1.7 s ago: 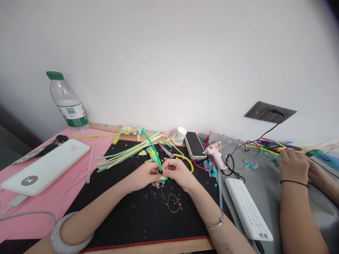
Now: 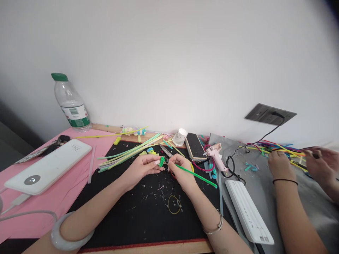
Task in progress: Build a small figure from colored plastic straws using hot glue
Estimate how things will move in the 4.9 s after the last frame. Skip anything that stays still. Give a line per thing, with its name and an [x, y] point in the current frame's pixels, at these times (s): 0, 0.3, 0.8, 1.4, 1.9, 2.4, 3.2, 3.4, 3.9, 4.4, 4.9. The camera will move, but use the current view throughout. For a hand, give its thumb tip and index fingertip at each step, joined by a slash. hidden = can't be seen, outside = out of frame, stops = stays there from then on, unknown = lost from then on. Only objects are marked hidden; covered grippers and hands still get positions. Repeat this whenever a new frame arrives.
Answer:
left hand: [161, 161]/[163, 160] [163, 164]/[163, 160] [161, 165]/[162, 162] [162, 161]/[161, 166] [161, 161]/[161, 166] [161, 160]/[161, 163] [161, 164]/[161, 167] [161, 163]/[160, 167] [163, 163]/[164, 169] [164, 167]/[166, 173] [164, 164]/[164, 165]
right hand: [167, 161]/[170, 165] [167, 161]/[170, 165] [222, 168]/[224, 158] [198, 156]/[196, 153] [166, 162]/[170, 164] [166, 162]/[168, 164] [167, 164]/[169, 165] [168, 163]/[171, 165] [168, 162]/[171, 165] [168, 164]/[171, 168] [169, 162]/[172, 165]

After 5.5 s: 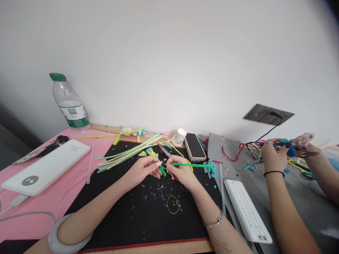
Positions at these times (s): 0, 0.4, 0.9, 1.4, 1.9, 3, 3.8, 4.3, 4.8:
green plastic straw with folded end: [176, 164] [175, 167] [175, 170] [174, 173] [174, 174] [173, 174] [175, 160] [171, 158] [173, 157]
left hand: [163, 162]/[161, 168] [163, 165]/[159, 169] [162, 165]/[159, 165] [162, 164]/[160, 164] [162, 164]/[160, 162] [163, 163]/[159, 171] [164, 166]/[159, 174] [163, 169]/[161, 177] [164, 170]/[161, 176]
right hand: [165, 165]/[169, 168] [164, 168]/[166, 171] [162, 169]/[164, 173] [162, 169]/[164, 173] [164, 168]/[164, 173] [158, 169]/[158, 175] [162, 164]/[165, 166] stops

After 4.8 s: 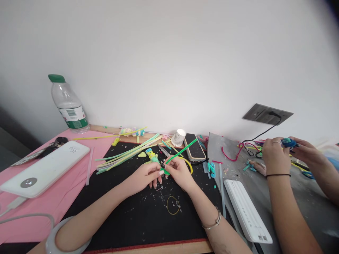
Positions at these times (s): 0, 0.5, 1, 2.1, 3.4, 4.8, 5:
green plastic straw with folded end: [172, 158] [170, 160] [169, 164] [174, 163] [173, 163] [170, 160] [169, 160]
right hand: [162, 165]/[165, 165] [163, 165]/[164, 164] [165, 171]/[165, 176] [162, 166]/[165, 177] [165, 166]/[165, 169] [161, 169]/[166, 175] [160, 169]/[165, 175]

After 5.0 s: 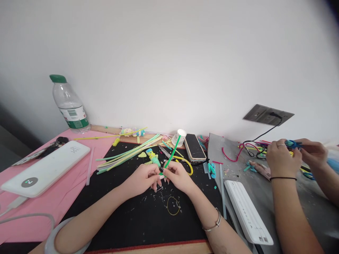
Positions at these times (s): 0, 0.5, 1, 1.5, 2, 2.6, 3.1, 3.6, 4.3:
left hand: [162, 177]/[157, 180] [164, 176]/[159, 180] [163, 176]/[158, 179] [163, 172]/[160, 172] [162, 161]/[158, 174] [163, 164]/[158, 171] [163, 170]/[159, 177] [164, 170]/[162, 178] [167, 177]/[160, 178]
right hand: [160, 169]/[166, 176] [163, 167]/[165, 170] [161, 169]/[164, 172] [164, 164]/[166, 167] [164, 165]/[163, 169] [165, 167]/[163, 168] [164, 164]/[167, 168] [163, 164]/[168, 168] [161, 166]/[168, 171]

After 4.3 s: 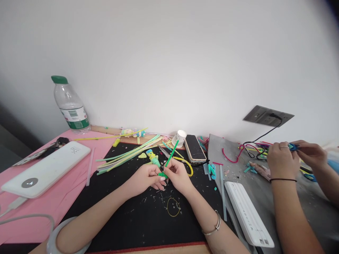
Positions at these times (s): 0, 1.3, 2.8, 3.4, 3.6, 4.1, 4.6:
green plastic straw with folded end: [167, 163] [169, 170] [167, 160] [168, 163] [169, 163] [169, 167] [164, 174]
left hand: [167, 178]/[160, 179] [161, 160]/[160, 169] [163, 172]/[164, 180] [163, 176]/[162, 183] [166, 177]/[163, 183] [157, 159]/[154, 168] [157, 160]/[153, 169]
right hand: [162, 167]/[168, 172] [163, 169]/[163, 171] [165, 166]/[169, 169] [164, 166]/[168, 170] [163, 166]/[166, 166] [164, 165]/[163, 170] [163, 174]/[160, 177]

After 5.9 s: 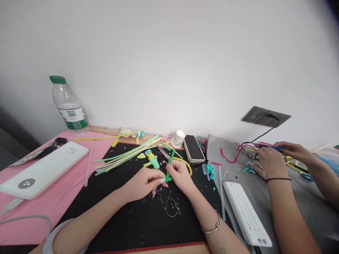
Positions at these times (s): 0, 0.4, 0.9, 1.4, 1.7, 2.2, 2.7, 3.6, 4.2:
green plastic straw with folded end: [169, 169] [168, 169] [166, 168] [167, 163] [158, 160] [159, 164] [159, 165] [162, 160] [162, 164]
left hand: [165, 179]/[166, 188] [167, 181]/[164, 185] [165, 182]/[161, 184] [163, 170]/[160, 173] [163, 169]/[158, 173] [160, 165]/[156, 168] [160, 163]/[157, 163] [157, 160]/[157, 160] [157, 164]/[157, 167]
right hand: [166, 165]/[174, 173] [166, 165]/[173, 174] [164, 167]/[171, 175] [170, 159]/[171, 164] [173, 159]/[172, 155] [165, 168]/[162, 169] [165, 169]/[162, 170] [167, 164]/[166, 162] [164, 166]/[163, 166]

